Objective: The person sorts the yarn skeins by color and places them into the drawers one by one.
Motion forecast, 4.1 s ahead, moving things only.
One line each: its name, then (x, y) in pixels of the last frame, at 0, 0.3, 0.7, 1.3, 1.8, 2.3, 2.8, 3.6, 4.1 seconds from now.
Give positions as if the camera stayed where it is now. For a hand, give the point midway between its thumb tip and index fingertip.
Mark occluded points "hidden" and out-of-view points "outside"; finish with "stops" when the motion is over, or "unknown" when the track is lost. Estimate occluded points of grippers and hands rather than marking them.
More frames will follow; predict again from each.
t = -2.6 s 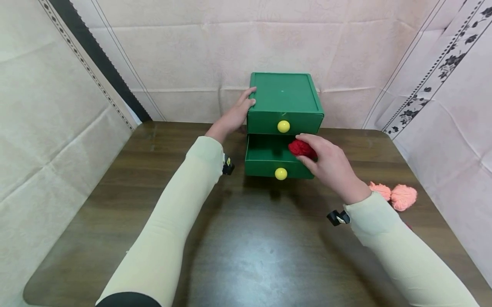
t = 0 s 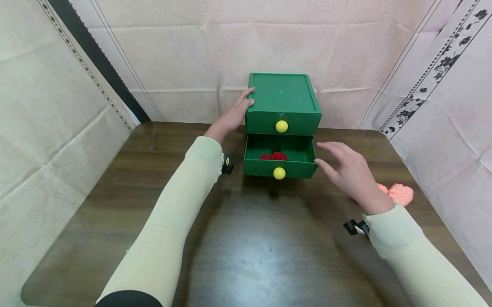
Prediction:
right hand: (315, 153) (319, 154) (323, 157) (330, 161) (334, 164) (337, 169) (342, 173) (349, 182) (351, 193)

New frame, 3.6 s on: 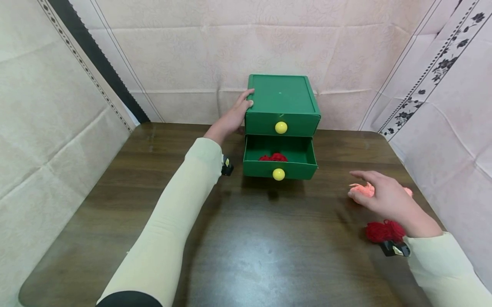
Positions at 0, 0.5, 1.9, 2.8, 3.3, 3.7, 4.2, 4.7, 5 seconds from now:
red yarn skein: (385, 232) (385, 232) (385, 232) (386, 234) (379, 231) (374, 229) (370, 221) (366, 212) (361, 204)
right hand: (348, 183) (350, 194) (364, 222) (371, 229) (374, 230) (371, 229) (366, 221) (361, 215) (356, 205)

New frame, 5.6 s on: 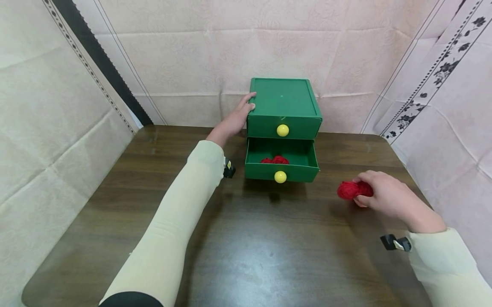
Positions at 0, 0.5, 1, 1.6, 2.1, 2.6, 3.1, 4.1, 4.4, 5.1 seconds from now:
red yarn skein: (357, 190) (354, 179) (349, 169) (343, 159) (338, 154) (329, 151) (322, 148) (307, 146) (303, 146) (300, 148)
right hand: (353, 193) (352, 181) (347, 169) (342, 159) (336, 154) (329, 151) (322, 148) (306, 148) (302, 148) (299, 151)

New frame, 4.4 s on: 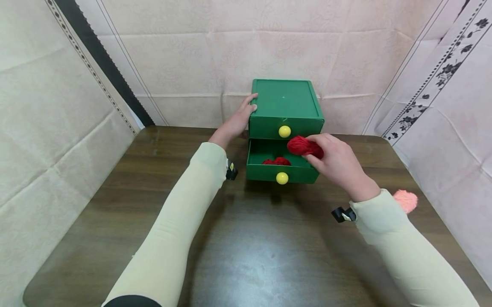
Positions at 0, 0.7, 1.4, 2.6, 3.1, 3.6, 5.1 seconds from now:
red yarn skein: (305, 148) (302, 149) (299, 157) (299, 157) (299, 157) (299, 157) (301, 148)
green drawer with yellow knob: (282, 171) (282, 171) (282, 171) (282, 171) (282, 171) (283, 172) (285, 160)
right hand: (304, 149) (301, 152) (300, 153) (303, 160) (293, 171) (280, 182) (280, 171)

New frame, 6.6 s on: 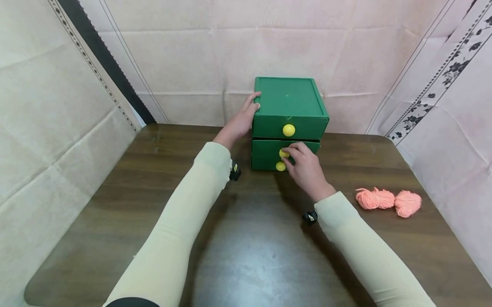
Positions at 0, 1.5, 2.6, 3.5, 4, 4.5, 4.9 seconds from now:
right hand: (280, 156) (280, 154) (283, 163) (275, 167) stops

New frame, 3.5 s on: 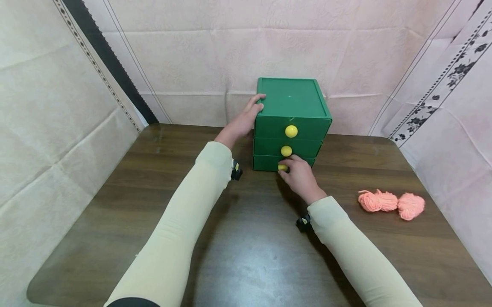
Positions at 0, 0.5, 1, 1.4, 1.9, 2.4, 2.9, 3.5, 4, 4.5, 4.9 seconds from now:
green drawer with yellow knob: (283, 165) (283, 164) (283, 165) (283, 167) (283, 170) (283, 171) (284, 174) (283, 177) (284, 179) stops
right hand: (277, 168) (277, 168) (277, 169) (277, 172) (278, 174) (278, 177) (278, 180) (279, 184) (278, 188) stops

